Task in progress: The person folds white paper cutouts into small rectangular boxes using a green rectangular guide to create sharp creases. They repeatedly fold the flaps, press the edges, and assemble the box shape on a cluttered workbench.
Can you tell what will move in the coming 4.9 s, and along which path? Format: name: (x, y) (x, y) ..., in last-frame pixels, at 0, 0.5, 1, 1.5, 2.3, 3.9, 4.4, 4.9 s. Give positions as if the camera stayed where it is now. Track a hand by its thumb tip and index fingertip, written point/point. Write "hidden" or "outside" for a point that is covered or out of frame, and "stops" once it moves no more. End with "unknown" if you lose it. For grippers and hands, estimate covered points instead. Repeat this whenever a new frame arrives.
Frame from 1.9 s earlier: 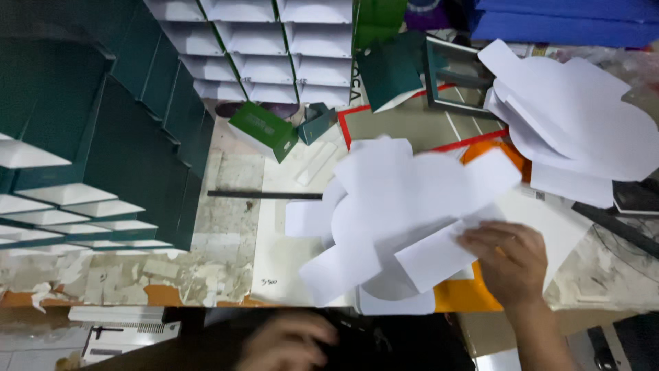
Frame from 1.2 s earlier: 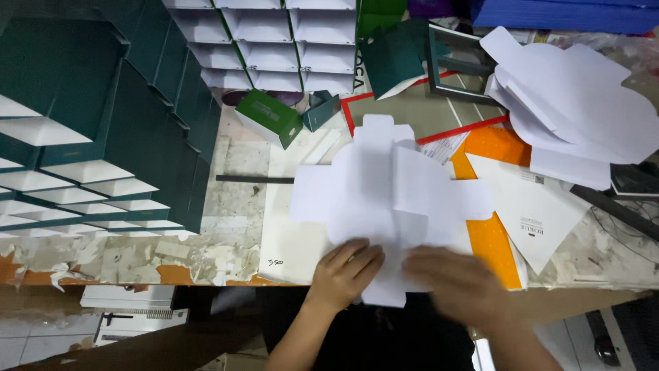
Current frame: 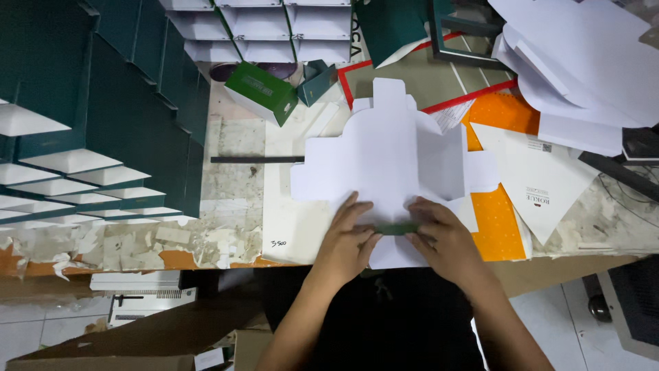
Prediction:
left hand: (379, 232)/(376, 232) (387, 226)/(384, 205) (377, 216)/(387, 204) (378, 190)/(383, 163) (382, 179)/(374, 157) (384, 218)/(390, 213) (360, 232)/(384, 208) (373, 224)/(387, 206)
right hand: (408, 234)/(413, 233) (405, 224)/(393, 209) (397, 224)/(398, 208) (409, 193)/(408, 160) (412, 196)/(415, 169) (430, 226)/(413, 217) (436, 236)/(422, 228) (414, 221)/(413, 208)

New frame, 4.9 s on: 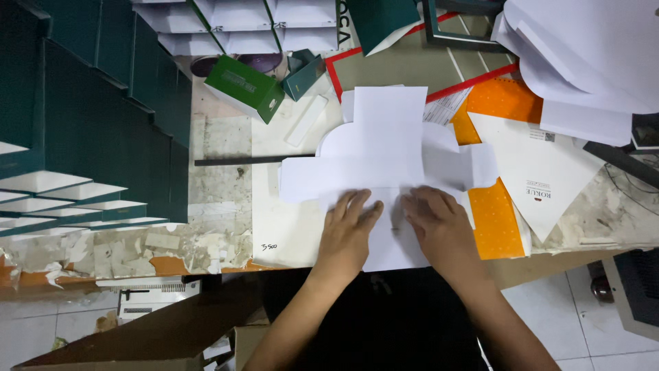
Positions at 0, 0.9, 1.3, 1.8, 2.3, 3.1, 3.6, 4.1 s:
left hand: (364, 225)/(379, 206) (357, 196)/(379, 163) (367, 179)/(369, 153) (362, 175)/(359, 147) (396, 181)/(400, 158) (400, 180)/(401, 156) (393, 179)/(387, 148) (348, 244)/(353, 222)
right hand: (408, 221)/(407, 207) (414, 189)/(415, 182) (412, 178)/(414, 148) (415, 181)/(410, 154) (409, 184)/(415, 157) (407, 188)/(412, 160) (411, 185)/(405, 152) (469, 164)/(460, 166)

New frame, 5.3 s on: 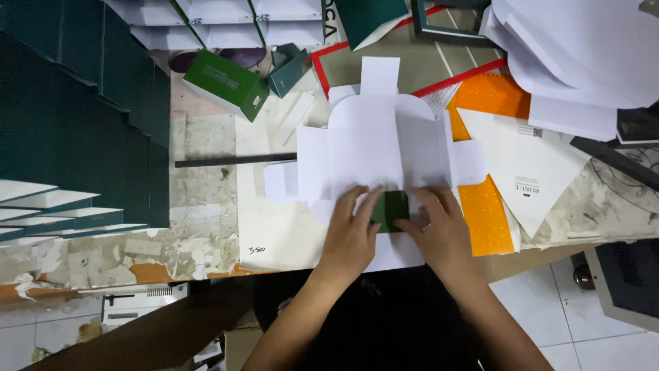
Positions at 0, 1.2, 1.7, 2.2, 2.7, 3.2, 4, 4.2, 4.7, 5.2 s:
white and green paper box cutout: (373, 165) (381, 162) (383, 160) (383, 158) (380, 159) (381, 159) (378, 225) (377, 237) (387, 218) (388, 207)
left hand: (377, 223)/(378, 192) (374, 189)/(383, 158) (373, 180)/(376, 152) (387, 183)/(394, 158) (396, 181)/(402, 158) (400, 185)/(402, 158) (274, 228)/(279, 193) (282, 261)/(291, 229) (330, 234)/(330, 186) (347, 203)/(346, 158)
right hand: (399, 222)/(413, 191) (402, 185)/(402, 147) (380, 194)/(374, 170) (404, 192)/(404, 163) (412, 201)/(410, 177) (418, 212)/(413, 187) (467, 247)/(468, 236) (462, 247)/(466, 219) (440, 244)/(449, 213) (424, 188)/(431, 167)

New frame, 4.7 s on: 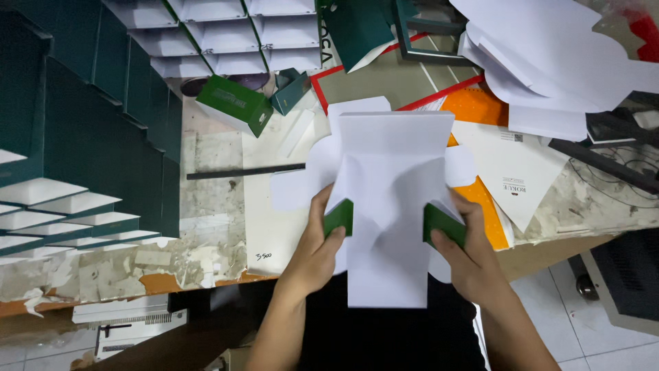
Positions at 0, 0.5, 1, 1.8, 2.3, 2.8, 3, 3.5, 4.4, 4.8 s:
white and green paper box cutout: (389, 211) (389, 206) (387, 210) (387, 212) (386, 211) (390, 209) (390, 209) (389, 209) (395, 158) (386, 168)
left hand: (337, 228)/(335, 184) (350, 205)/(348, 163) (355, 207)/(345, 167) (356, 209)/(342, 169) (361, 193)/(358, 170) (361, 179)/(367, 177) (362, 176)/(370, 180) (371, 172)/(376, 179) (343, 182)/(323, 137) (341, 184)/(330, 178)
right hand: (439, 233)/(445, 205) (421, 186)/(426, 168) (417, 173)/(421, 169) (424, 193)/(419, 174) (418, 189)/(412, 172) (421, 176)/(416, 175) (417, 173)/(418, 177) (419, 170)/(421, 179) (445, 197)/(489, 168) (421, 193)/(440, 167)

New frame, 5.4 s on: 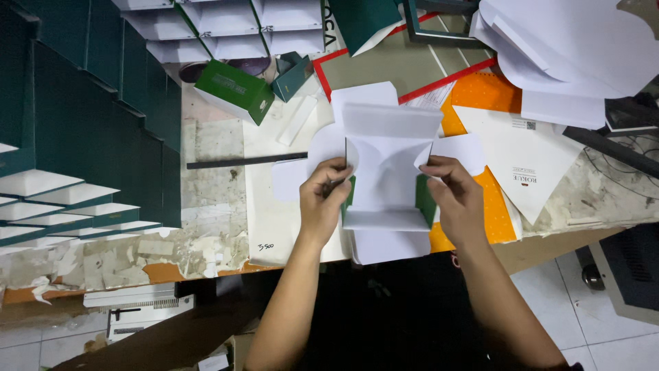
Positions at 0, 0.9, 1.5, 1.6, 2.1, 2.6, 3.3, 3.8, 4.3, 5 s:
white and green paper box cutout: (387, 180) (387, 196) (386, 198) (387, 198) (389, 200) (390, 201) (394, 170) (385, 175) (387, 194) (389, 207)
left hand: (348, 182)/(349, 176) (357, 212)/(344, 163) (365, 230)/(348, 202) (365, 212)/(349, 197) (359, 185)/(366, 184) (383, 194)/(382, 189) (372, 189)/(356, 133) (374, 185)/(353, 144) (374, 169)/(371, 147) (365, 177)/(379, 144)
right hand: (429, 180)/(431, 167) (423, 178)/(421, 181) (418, 210)/(420, 190) (420, 201)/(424, 189) (422, 191)/(420, 190) (417, 176)/(411, 177) (405, 157)/(416, 112) (407, 179)/(409, 150) (411, 184)/(401, 154) (416, 197)/(401, 163)

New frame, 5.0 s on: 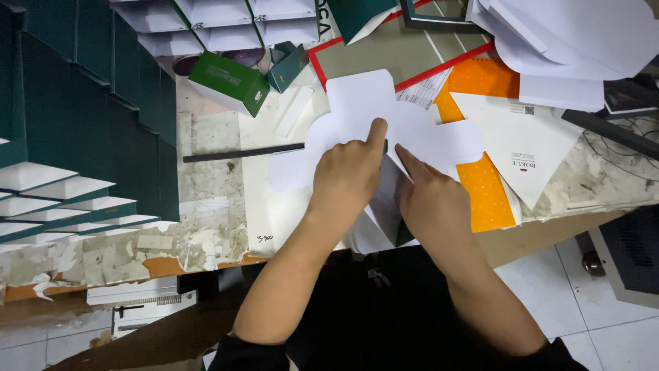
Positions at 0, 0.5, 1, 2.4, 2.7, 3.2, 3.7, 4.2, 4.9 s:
white and green paper box cutout: (386, 192) (399, 165) (390, 194) (382, 185) (381, 176) (378, 190) (379, 204) (379, 182) (381, 213)
left hand: (361, 162)/(375, 128) (383, 176)/(343, 121) (366, 204)/(363, 152) (352, 187)/(348, 139) (359, 170)/(344, 132) (355, 165)/(362, 146) (359, 171)/(372, 160) (371, 176)/(334, 116) (355, 199)/(361, 154)
right hand: (413, 181)/(398, 148) (417, 171)/(435, 111) (393, 164)/(381, 141) (387, 173)/(431, 110) (401, 161)/(407, 115) (396, 174)/(391, 126) (392, 179)/(396, 129) (398, 176)/(435, 103) (391, 170)/(377, 161)

